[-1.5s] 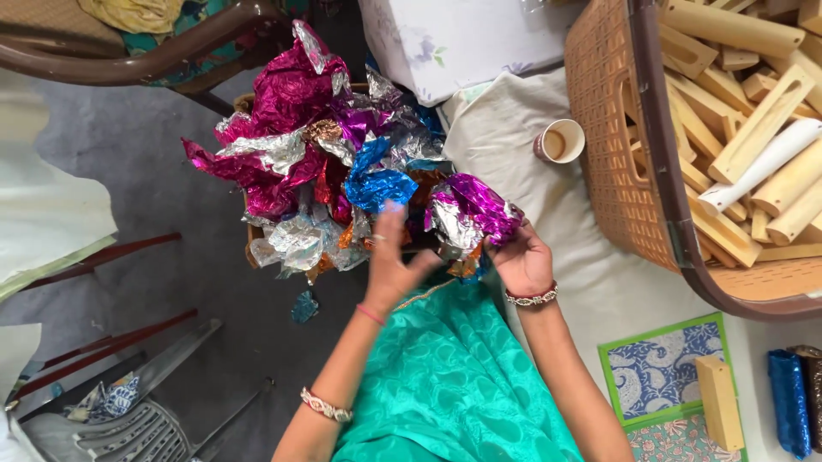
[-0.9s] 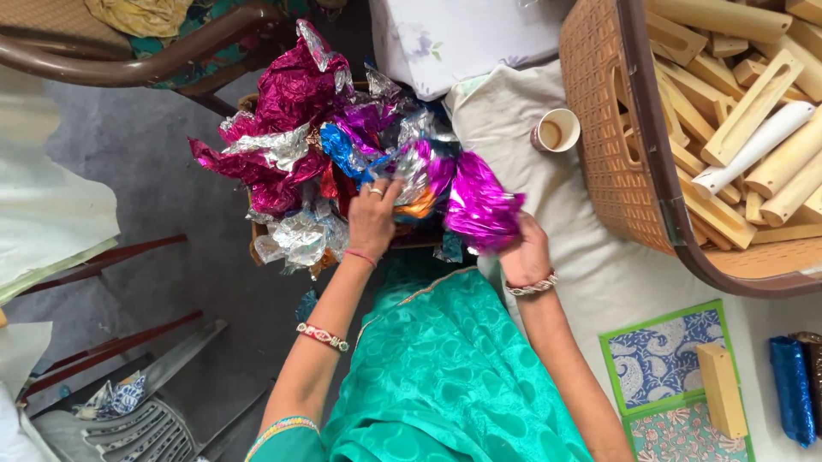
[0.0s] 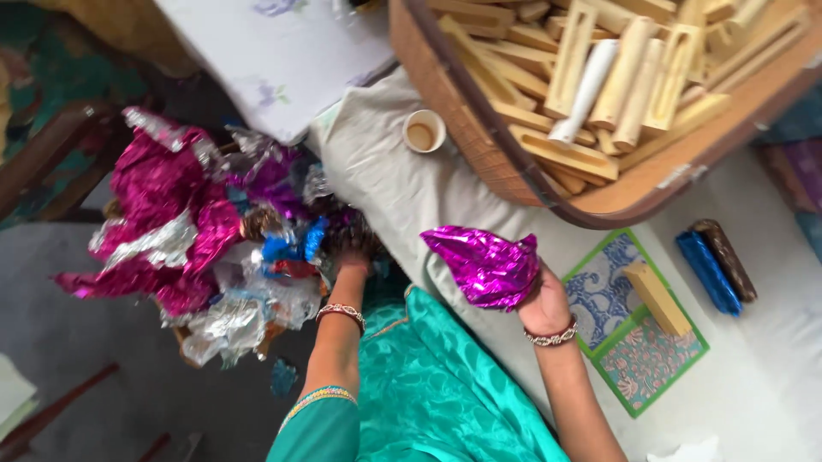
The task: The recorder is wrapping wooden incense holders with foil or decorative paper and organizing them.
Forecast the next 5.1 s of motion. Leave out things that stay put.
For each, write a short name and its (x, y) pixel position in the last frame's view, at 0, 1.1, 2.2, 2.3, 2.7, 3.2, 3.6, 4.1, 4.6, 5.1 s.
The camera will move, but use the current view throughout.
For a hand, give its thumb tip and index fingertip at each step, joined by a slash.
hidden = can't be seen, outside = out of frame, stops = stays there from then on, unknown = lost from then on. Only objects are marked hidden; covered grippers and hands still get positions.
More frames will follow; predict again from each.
magenta and silver foil sheet: (485, 266) (640, 359) (613, 332) (614, 329) (632, 314) (633, 307) (610, 294) (592, 308) (591, 311) (577, 329)
left hand: (367, 252)/(367, 224) (634, 311)/(631, 310) (615, 258)/(611, 258) (612, 254)/(607, 255) (595, 235)/(599, 223) (621, 312)/(649, 277) (617, 267)/(621, 270) (583, 272)/(581, 270) (709, 335)/(735, 239) (670, 309)/(659, 294)
right hand: (536, 256)/(521, 245) (703, 392)/(699, 385) (669, 372)/(668, 363) (668, 370)/(669, 362) (678, 362)/(678, 357) (710, 361)/(684, 333) (666, 339)/(667, 310) (661, 317)/(660, 314) (658, 315)/(655, 315) (626, 316)/(636, 306)

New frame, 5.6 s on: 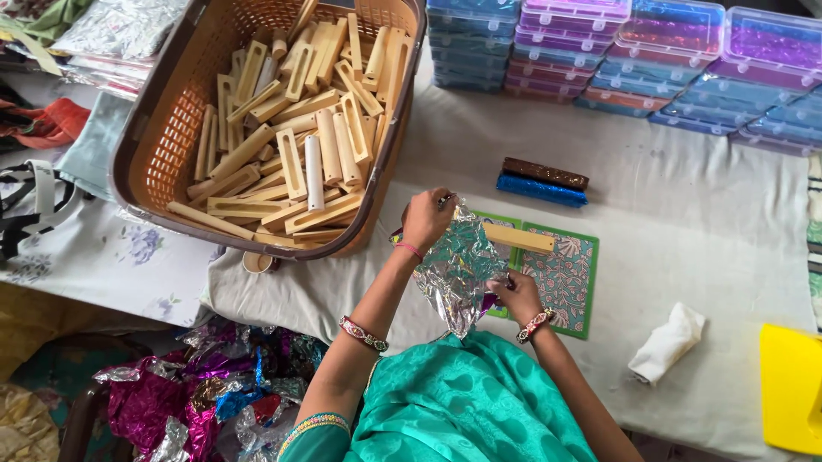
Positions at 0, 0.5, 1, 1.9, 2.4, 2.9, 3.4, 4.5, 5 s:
magenta and silver foil sheet: (459, 269) (455, 270) (460, 268) (472, 261) (474, 262) (474, 260) (477, 260) (515, 263) (514, 264)
wooden incense holder: (516, 237) (516, 237) (516, 237) (516, 237) (524, 235) (630, 259) (637, 268) stops
left hand: (457, 199)/(451, 197) (446, 197)/(441, 195) (439, 189)/(434, 185) (465, 279)/(462, 245) (464, 284)/(459, 250) (465, 282)/(458, 249) (469, 285)/(460, 250) (507, 290)/(519, 258) (510, 294)/(518, 259)
right hand: (489, 283)/(490, 282) (498, 294)/(497, 287) (501, 302)/(500, 306) (485, 316)/(489, 320) (526, 251)/(525, 223) (629, 282)/(648, 263) (500, 269)/(504, 246) (536, 295)/(547, 269) (536, 343)/(532, 340)

